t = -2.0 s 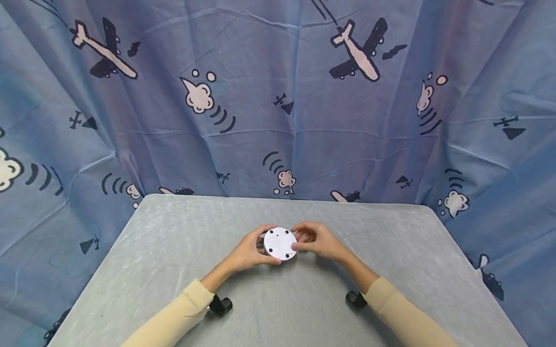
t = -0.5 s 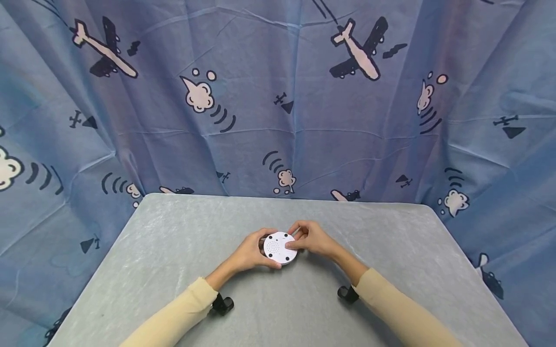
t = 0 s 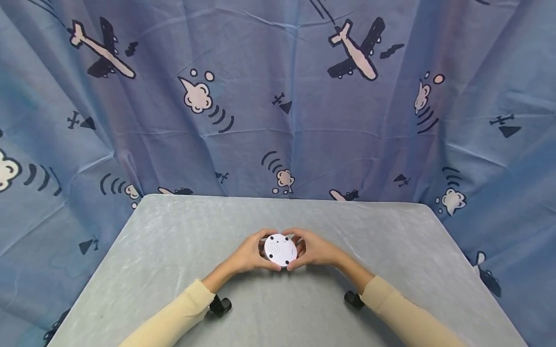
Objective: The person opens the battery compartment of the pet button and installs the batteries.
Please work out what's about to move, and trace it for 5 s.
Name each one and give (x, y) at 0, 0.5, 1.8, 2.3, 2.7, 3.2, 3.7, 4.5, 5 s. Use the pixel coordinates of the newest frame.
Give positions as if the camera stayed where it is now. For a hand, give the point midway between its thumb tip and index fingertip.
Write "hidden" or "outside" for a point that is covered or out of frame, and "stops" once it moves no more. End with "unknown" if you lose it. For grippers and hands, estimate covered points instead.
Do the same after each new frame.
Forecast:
blue and white pet button: (281, 250) (281, 245) (282, 242) (280, 239) (284, 240) (286, 239) (287, 238) (286, 244) (290, 246)
left hand: (289, 249) (287, 243) (291, 240) (292, 238) (294, 239) (294, 238) (295, 239) (293, 243) (296, 245)
right hand: (294, 250) (293, 246) (293, 242) (293, 238) (296, 238) (300, 236) (299, 240) (297, 244) (301, 246)

